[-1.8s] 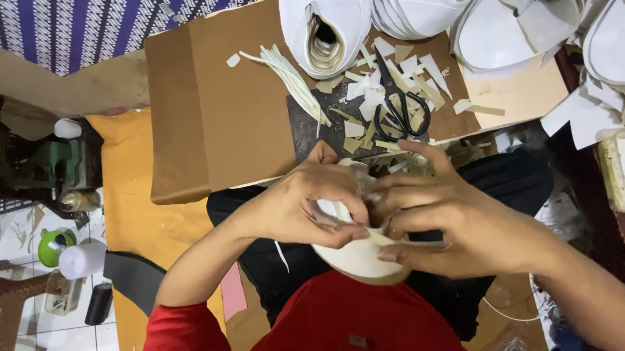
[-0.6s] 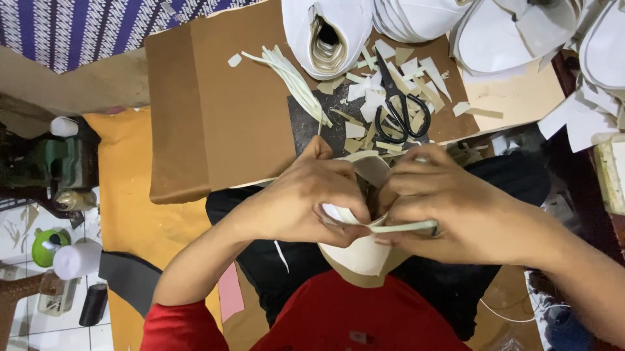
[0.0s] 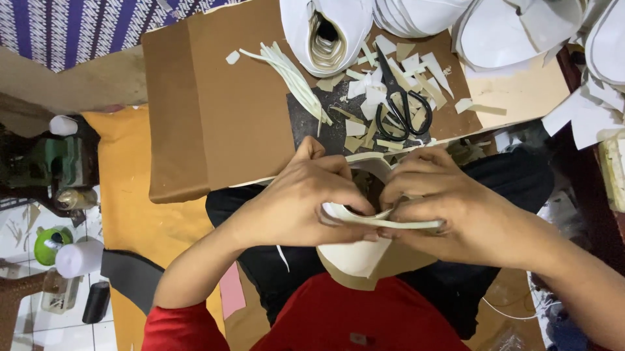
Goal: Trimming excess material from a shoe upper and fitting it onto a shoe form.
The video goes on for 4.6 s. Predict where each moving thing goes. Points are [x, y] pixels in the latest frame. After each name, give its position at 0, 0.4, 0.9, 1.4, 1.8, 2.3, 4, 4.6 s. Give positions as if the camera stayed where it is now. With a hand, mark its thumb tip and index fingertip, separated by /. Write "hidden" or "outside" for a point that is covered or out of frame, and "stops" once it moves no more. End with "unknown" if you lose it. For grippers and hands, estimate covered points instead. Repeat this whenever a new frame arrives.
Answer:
white shoe upper with tan lining: [366, 244] [371, 237] [342, 186] [343, 166] [382, 168] [385, 162] [364, 145] [355, 202]
black scissors: [396, 98] [396, 98] [394, 94] [436, 146] [420, 183] [424, 179] [410, 97] [410, 97]
left hand: [370, 234]/[370, 224] [368, 227]/[368, 222] [325, 179]/[327, 179] [335, 150]/[332, 149] [371, 146]/[368, 143] [384, 140]/[380, 135] unknown
right hand: [389, 243]/[383, 236] [390, 233]/[387, 224] [392, 127]/[412, 107] [414, 174]/[433, 159] [403, 223]/[429, 194] [414, 213]/[429, 203] [367, 200]/[387, 129] [429, 153]/[406, 152]

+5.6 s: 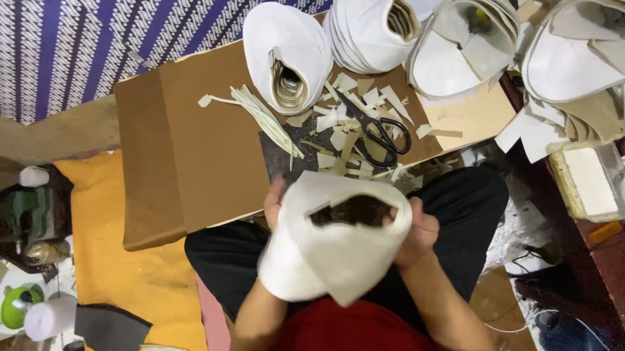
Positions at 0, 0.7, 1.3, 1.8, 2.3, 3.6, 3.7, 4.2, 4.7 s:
white shoe upper with tan lining: [334, 239] [308, 172] [335, 177] [371, 181] [339, 202] [340, 194] [357, 205] [301, 161] [311, 165]
left hand: [292, 201]/[306, 198] [275, 192]/[290, 151] [310, 190]/[323, 180] [349, 217]/[350, 201] [291, 171]/[314, 170] [313, 211]/[321, 198] [302, 254]/[316, 231] [301, 204]/[307, 170] [315, 184]/[315, 171]
right hand: [425, 188]/[385, 189] [390, 175]/[383, 155] [385, 180]/[394, 181] [427, 126]/[382, 128] [395, 152]/[392, 153] [397, 163]/[386, 165] [436, 152]/[400, 156] [361, 230]/[356, 176] [347, 187]/[362, 146]

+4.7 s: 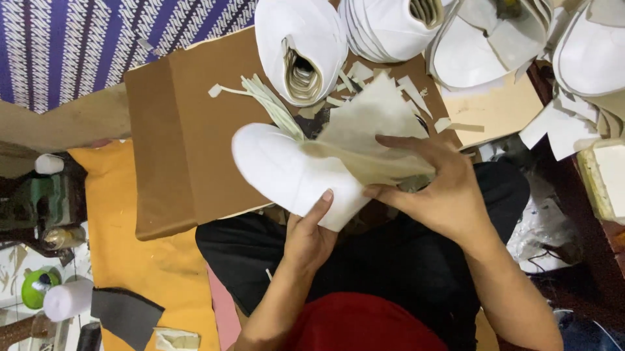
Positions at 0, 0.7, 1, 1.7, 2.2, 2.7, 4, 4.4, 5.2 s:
white shoe upper with tan lining: [327, 166] [338, 179] [347, 174] [394, 120] [419, 123] [413, 148] [417, 148] [417, 158] [413, 146]
left hand: [330, 186]/[330, 171] [315, 192]/[345, 180] [350, 219]/[355, 182] [375, 152]/[310, 129] [415, 118]/[401, 104] [421, 134]/[413, 120] [407, 132]/[412, 130] [427, 153]/[424, 141] [399, 141]/[397, 134]
right hand: [364, 192]/[381, 148] [365, 163]/[377, 163] [376, 147]/[379, 161] [428, 90]/[425, 81] [428, 89]/[435, 87] [408, 104]/[421, 111] [416, 121]/[429, 141] [426, 135]/[441, 137] [419, 123]/[419, 120]

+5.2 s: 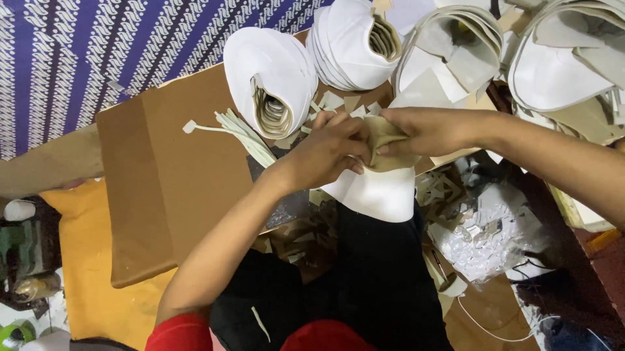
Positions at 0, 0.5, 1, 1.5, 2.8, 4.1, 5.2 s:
white shoe upper with tan lining: [381, 177] [384, 180] [386, 179] [384, 188] [386, 186] [403, 191] [398, 188]
left hand: [367, 173]/[365, 166] [374, 175]/[382, 164] [380, 186]/[372, 172] [378, 184]/[377, 175] [372, 182]/[370, 175] [396, 195]/[389, 182] [381, 195]/[382, 179]
right hand: [384, 156]/[384, 151] [383, 161]/[396, 164] [387, 159]/[397, 160] [380, 169]/[386, 172] [372, 172]/[385, 176] [386, 161]/[390, 162] [378, 157]/[385, 167]

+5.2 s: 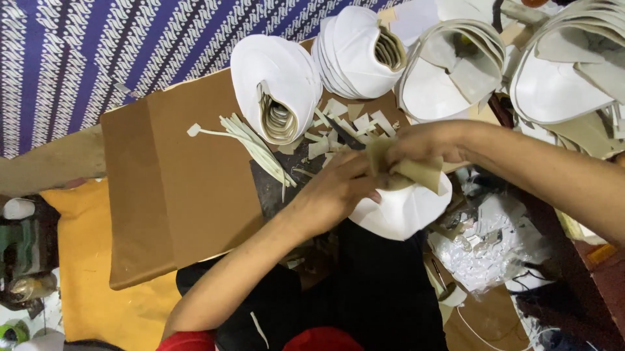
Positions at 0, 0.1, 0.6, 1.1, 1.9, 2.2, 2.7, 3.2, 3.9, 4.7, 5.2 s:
white shoe upper with tan lining: [402, 195] [398, 191] [400, 197] [409, 196] [355, 143] [350, 132] [350, 164] [407, 213] [384, 180] [355, 171] [371, 188]
left hand: [386, 202]/[387, 186] [380, 196]/[380, 185] [364, 196]/[359, 192] [389, 200]/[381, 186] [317, 158]/[325, 153] [298, 162]/[306, 151] [307, 179]/[315, 171] [333, 212]/[327, 228] [332, 201]/[315, 216] [344, 189]/[328, 187] [348, 207]/[334, 204]
right hand: [382, 164]/[388, 174] [381, 145]/[378, 169] [363, 173]/[374, 163] [379, 178]/[386, 168] [357, 158]/[350, 142] [374, 157]/[390, 137] [361, 183]/[350, 197] [353, 180]/[343, 172] [377, 203]/[379, 161] [353, 207]/[364, 192] [357, 216]/[365, 180]

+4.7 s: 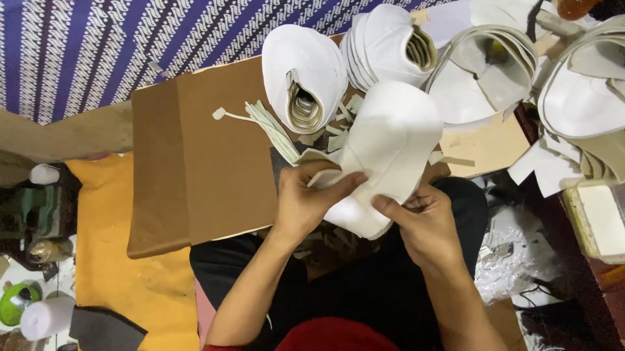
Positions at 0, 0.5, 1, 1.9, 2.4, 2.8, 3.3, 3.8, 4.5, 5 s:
white shoe upper with tan lining: [376, 161] [390, 179] [398, 181] [397, 164] [378, 173] [371, 181] [377, 187] [357, 175] [379, 189] [350, 193]
left hand: [365, 176]/[349, 174] [367, 194]/[353, 190] [340, 182]/[344, 191] [366, 182]/[334, 175] [365, 203]/[336, 200] [359, 195]/[338, 194] [366, 197]/[348, 197] [346, 166]/[340, 168] [357, 212]/[351, 197] [354, 200]/[340, 180]
right hand: [370, 196]/[382, 184] [373, 205]/[383, 173] [377, 193]/[376, 162] [383, 171]/[382, 158] [391, 156]/[381, 159] [386, 157]/[379, 158] [395, 150]/[386, 163] [378, 159]/[376, 172] [423, 136]/[412, 147] [379, 163]/[377, 161]

